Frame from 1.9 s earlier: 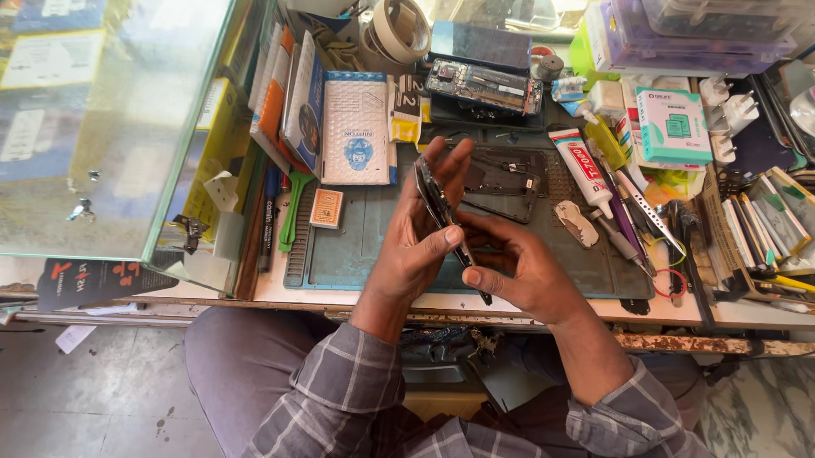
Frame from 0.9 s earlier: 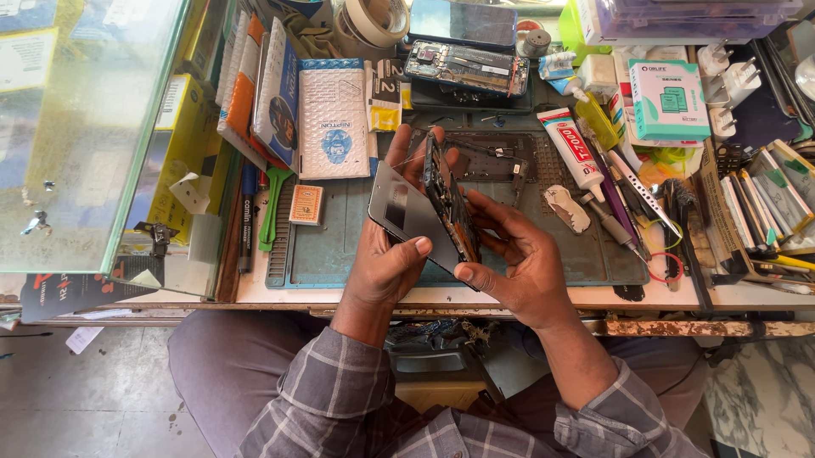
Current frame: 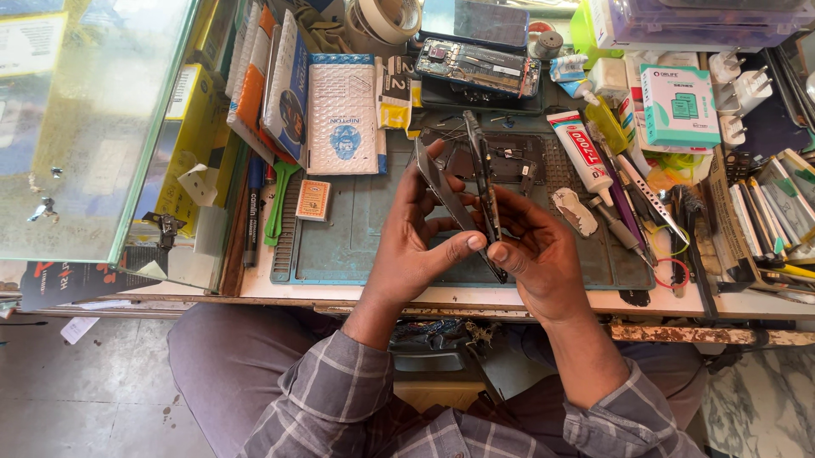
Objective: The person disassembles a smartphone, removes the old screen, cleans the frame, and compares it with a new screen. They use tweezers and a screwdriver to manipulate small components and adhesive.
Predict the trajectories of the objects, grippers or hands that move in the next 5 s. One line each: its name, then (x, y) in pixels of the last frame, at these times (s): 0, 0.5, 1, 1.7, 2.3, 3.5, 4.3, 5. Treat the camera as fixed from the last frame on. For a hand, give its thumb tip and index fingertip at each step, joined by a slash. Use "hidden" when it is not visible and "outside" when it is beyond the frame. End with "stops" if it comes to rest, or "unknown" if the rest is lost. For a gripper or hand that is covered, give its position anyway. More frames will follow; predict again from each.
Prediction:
smartphone body frame with battery: (485, 191) (485, 189) (480, 193) (398, 212) (396, 212) (431, 200) (430, 199) (437, 209)
phone display panel with silver back: (455, 207) (448, 205) (439, 208) hidden hidden hidden (458, 182) (471, 194)
left hand: (484, 243)/(436, 145) (479, 237)/(430, 145) (479, 253)/(432, 142) (317, 200)/(372, 147) (318, 198)/(380, 142) (365, 167)/(431, 159) (470, 210)/(425, 168) (472, 229)/(427, 157)
right hand: (495, 253)/(492, 190) (493, 254)/(492, 192) (482, 270)/(496, 189) (489, 232)/(477, 225) (476, 241)/(472, 233) (481, 254)/(478, 225) (471, 272)/(486, 212) (476, 268)/(472, 210)

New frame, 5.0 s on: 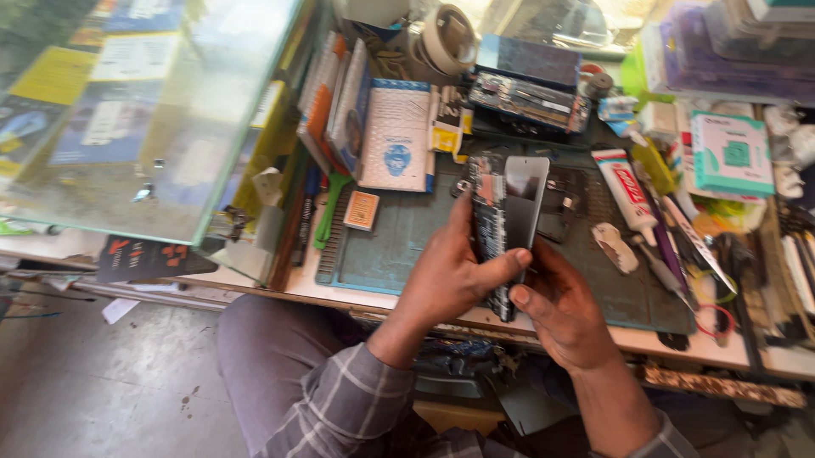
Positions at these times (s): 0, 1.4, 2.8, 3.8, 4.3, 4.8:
smartphone body frame with battery: (490, 233) (471, 233) (431, 233) stops
phone display panel with silver back: (521, 223) (560, 238) (588, 228) (569, 245) (559, 256) (557, 259)
left hand: (525, 255)/(484, 184) (506, 259)/(483, 172) (423, 233)/(472, 175) (406, 238)/(476, 179) (410, 242)/(476, 184) (413, 239)/(476, 184)
right hand: (521, 294)/(519, 238) (554, 302)/(538, 250) (637, 263)/(582, 236) (631, 265)/(599, 234) (624, 268)/(588, 249) (624, 267)/(586, 264)

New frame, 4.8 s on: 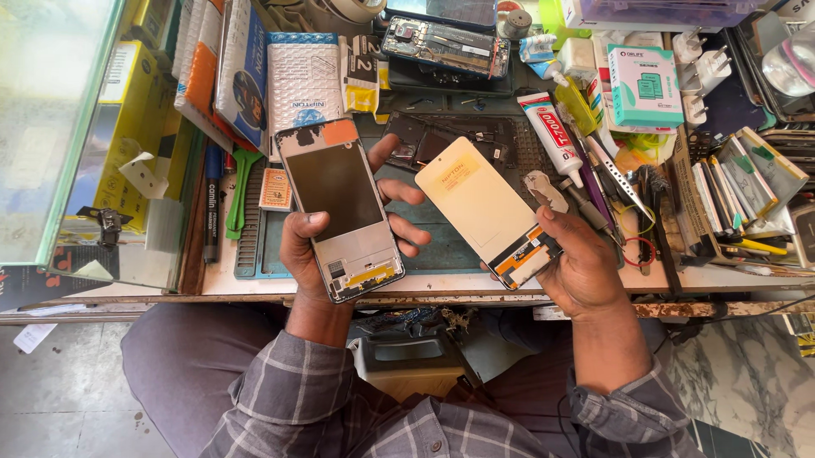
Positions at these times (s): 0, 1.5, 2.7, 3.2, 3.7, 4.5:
right hand: (551, 211)/(515, 213) (541, 217)/(518, 212) (537, 220)/(511, 186) (535, 220)/(514, 183) (528, 228)/(517, 187) (529, 229)/(516, 186)

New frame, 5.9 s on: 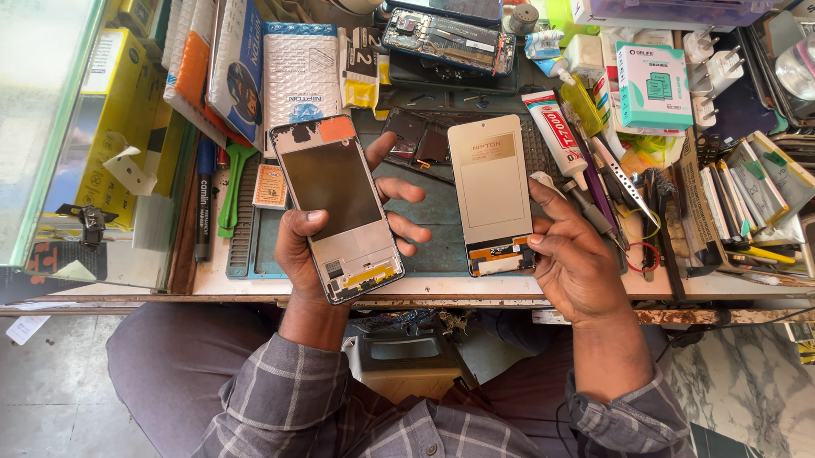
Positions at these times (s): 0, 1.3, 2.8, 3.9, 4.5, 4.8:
right hand: (538, 240)/(521, 185) (541, 241)/(524, 230) (539, 240)/(532, 244) (539, 243)/(526, 186) stops

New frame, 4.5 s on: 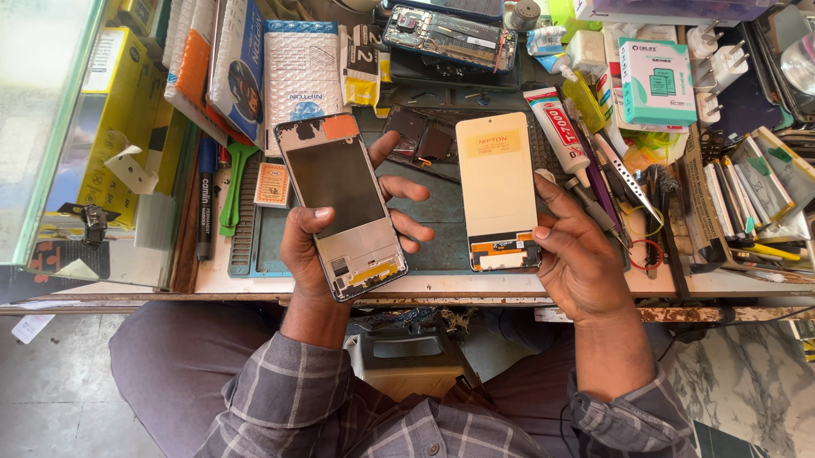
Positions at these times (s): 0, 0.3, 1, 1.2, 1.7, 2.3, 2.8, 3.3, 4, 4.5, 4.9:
smartphone body frame with battery: (341, 206) (340, 206) (340, 207) (341, 206) (343, 205) (346, 203) (403, 210) (401, 223) stops
phone display panel with silver back: (498, 191) (501, 197) (530, 241) (538, 238) (551, 206) (544, 203) stops
left hand: (328, 206)/(389, 136) (326, 208)/(388, 135) (327, 212)/(389, 137) (326, 212)/(390, 138) (329, 209)/(391, 136) (344, 216)/(385, 132) (390, 236)/(392, 182) (363, 275)/(335, 160) (360, 260)/(340, 180) stops
right hand: (543, 233)/(528, 181) (540, 237)/(530, 184) (551, 243)/(549, 207) (572, 231)/(559, 206) (582, 218)/(593, 187) (414, 290)/(431, 220) (446, 293)/(476, 188) (441, 275)/(460, 182) (462, 246)/(456, 206) (458, 245)/(462, 225) (463, 230)/(466, 218)

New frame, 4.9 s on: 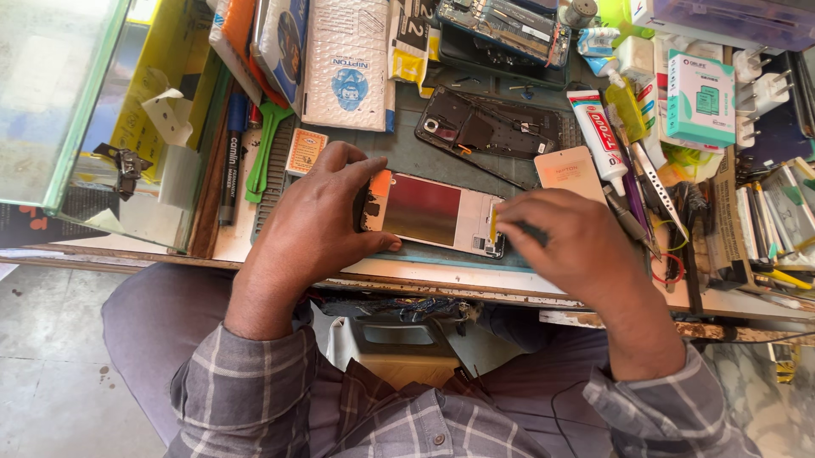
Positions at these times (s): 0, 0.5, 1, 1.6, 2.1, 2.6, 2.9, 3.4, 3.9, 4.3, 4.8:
left hand: (392, 248)/(380, 162) (409, 252)/(392, 156) (407, 253)/(395, 164) (405, 252)/(394, 164) (406, 252)/(394, 163) (406, 249)/(395, 162) (405, 245)/(397, 159) stops
right hand: (501, 230)/(505, 218) (517, 242)/(517, 224) (508, 257)/(505, 243) (502, 256)/(508, 243) (499, 257)/(499, 240) (580, 262)/(584, 239) (638, 276)/(646, 255) (592, 272)/(627, 238) (599, 262)/(620, 237) (598, 264)/(620, 238) (564, 283)/(625, 238)

